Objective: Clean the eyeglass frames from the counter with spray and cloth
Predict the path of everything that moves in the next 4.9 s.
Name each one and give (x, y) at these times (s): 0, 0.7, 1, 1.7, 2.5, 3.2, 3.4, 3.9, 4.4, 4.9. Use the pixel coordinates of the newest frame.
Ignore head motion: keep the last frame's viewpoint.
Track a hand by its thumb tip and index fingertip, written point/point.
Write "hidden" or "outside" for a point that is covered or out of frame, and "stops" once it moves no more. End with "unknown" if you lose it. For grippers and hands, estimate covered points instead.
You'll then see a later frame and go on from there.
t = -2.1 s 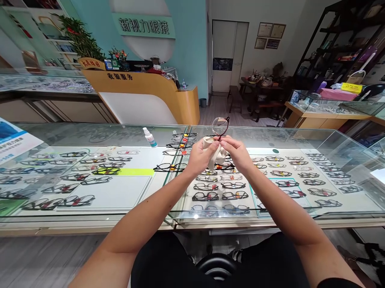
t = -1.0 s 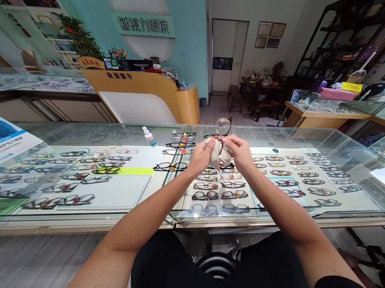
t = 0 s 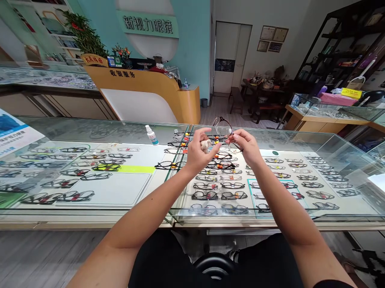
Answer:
tortoiseshell eyeglasses: (227, 136) (226, 140) (221, 115) (218, 81) (225, 80) stops
beige cleaning cloth: (205, 145) (202, 141) (189, 122) (172, 88) (177, 93) (178, 92) (178, 91) (178, 93) (181, 96) (182, 96)
left hand: (221, 144)/(211, 131) (224, 150)/(208, 128) (218, 127)/(191, 103) (212, 97)/(180, 65) (207, 90)/(194, 74) (210, 92)/(193, 70) (210, 94)/(194, 70) (210, 92)/(194, 69) (209, 92)/(197, 73) (210, 92)/(197, 74)
right hand: (232, 134)/(231, 138) (236, 137)/(231, 136) (228, 133)/(244, 107) (230, 100)/(246, 77) (240, 94)/(255, 74) (236, 97)/(247, 83) (235, 98)/(246, 85) (235, 98)/(245, 86) (237, 96)/(250, 78) (236, 95)/(250, 77)

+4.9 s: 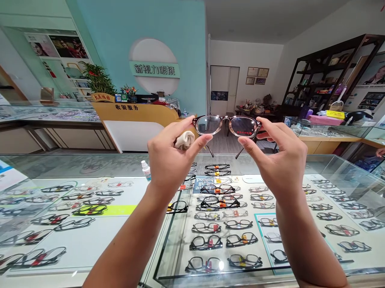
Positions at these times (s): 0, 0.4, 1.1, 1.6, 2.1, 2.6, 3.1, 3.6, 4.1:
tortoiseshell eyeglasses: (226, 125) (223, 125) (224, 126) (227, 123) (222, 123) (222, 123) (218, 124) (223, 127) (224, 128)
left hand: (213, 136)/(200, 119) (212, 135)/(193, 114) (213, 137)/(193, 121) (215, 140)/(197, 117) (213, 140)/(190, 112) (215, 139)/(187, 112) (210, 137)/(187, 112) (217, 141)/(193, 116) (218, 142)/(196, 115)
right hand: (240, 137)/(251, 119) (237, 139)/(248, 119) (238, 138)/(246, 120) (241, 138)/(255, 111) (237, 139)/(251, 111) (233, 137)/(246, 110) (252, 131)/(247, 114) (259, 124)/(250, 118) (260, 125)/(251, 118)

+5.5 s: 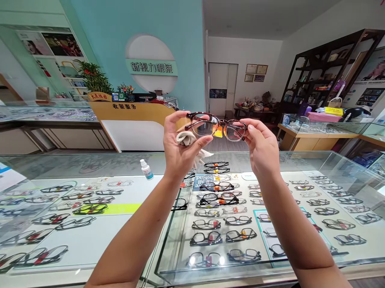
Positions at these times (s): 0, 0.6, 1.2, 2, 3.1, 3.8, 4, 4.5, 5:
tortoiseshell eyeglasses: (219, 127) (221, 138) (222, 136) (218, 136) (174, 194) stops
beige cleaning cloth: (189, 142) (191, 143) (191, 143) (193, 144) (174, 183) (173, 184) (174, 182) (177, 178) (177, 177)
left hand: (216, 142)/(191, 116) (215, 147)/(207, 112) (217, 146)/(207, 111) (219, 140)/(212, 142) (174, 196)/(172, 195) (169, 197)/(173, 195) (172, 191)/(172, 192) (176, 184)/(177, 184) (178, 182)/(175, 184)
right hand: (247, 124)/(241, 123) (227, 140)/(222, 142) (227, 138)/(222, 140) (221, 144)/(220, 149) (228, 159)/(232, 158) (228, 161)/(233, 160) (230, 162)/(233, 161) (232, 164)/(236, 163) (233, 171)/(241, 167)

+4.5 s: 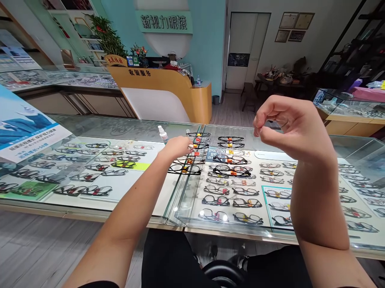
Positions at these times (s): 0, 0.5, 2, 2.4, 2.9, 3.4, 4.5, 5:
beige cleaning cloth: (191, 146) (190, 145) (191, 136) (191, 133) (208, 103) (214, 114) (217, 117) (216, 118)
clear gray eyeglasses with red tag: (196, 154) (196, 154) (203, 136) (206, 129) (257, 79) (256, 90) (258, 95) (259, 95)
left hand: (190, 152)/(190, 151) (191, 150)/(189, 151) (199, 136)/(198, 136) (201, 132)/(199, 133) (238, 101)/(230, 106) (248, 110)/(236, 116) (258, 116)/(238, 119) (256, 116)/(238, 119)
right hand: (254, 133)/(261, 132) (260, 138)/(270, 135) (266, 151)/(277, 145) (272, 150)/(279, 140) (274, 136)/(287, 131) (265, 120)/(273, 117) (259, 126)/(280, 119) (258, 130)/(277, 121)

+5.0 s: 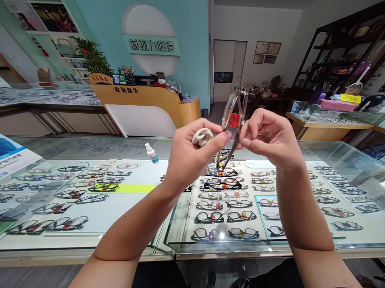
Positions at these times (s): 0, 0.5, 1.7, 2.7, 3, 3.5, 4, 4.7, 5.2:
beige cleaning cloth: (202, 138) (202, 137) (191, 128) (192, 129) (188, 128) (181, 122) (204, 135) (156, 206) (119, 197)
clear gray eyeglasses with red tag: (232, 125) (231, 125) (218, 122) (215, 128) (212, 126) (204, 111) (230, 125) (231, 122) (242, 149)
left hand: (236, 136)/(221, 138) (233, 135)/(222, 138) (220, 132)/(207, 134) (217, 131)/(208, 135) (212, 125)/(204, 130) (200, 110)/(195, 117) (228, 132)/(215, 131) (186, 162)/(182, 141) (144, 170)/(136, 169)
right hand: (238, 148)/(254, 139) (236, 147)/(253, 139) (255, 124)/(255, 123) (216, 142)/(218, 119) (216, 144)/(224, 129) (224, 149)/(236, 151) (208, 147)/(206, 137) (215, 146)/(212, 134) (229, 161)/(224, 153)

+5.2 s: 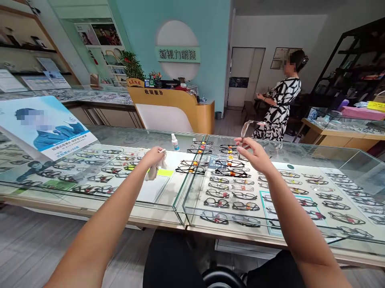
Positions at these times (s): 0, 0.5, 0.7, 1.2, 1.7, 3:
clear gray eyeglasses with red tag: (248, 139) (252, 142) (251, 141) (240, 144) (230, 151) (237, 147)
small white spray bottle with blue label: (175, 142) (175, 141) (185, 133) (212, 146) (217, 151) (171, 141)
left hand: (169, 153)/(163, 151) (183, 138)/(178, 137) (190, 129)/(187, 131) (204, 128)/(211, 152) (220, 143)/(219, 156) (175, 145)/(172, 142)
right hand: (237, 147)/(234, 142) (244, 147)/(239, 144) (245, 146)/(239, 143) (236, 147)/(227, 151) (228, 154)/(220, 160) (235, 146)/(226, 150)

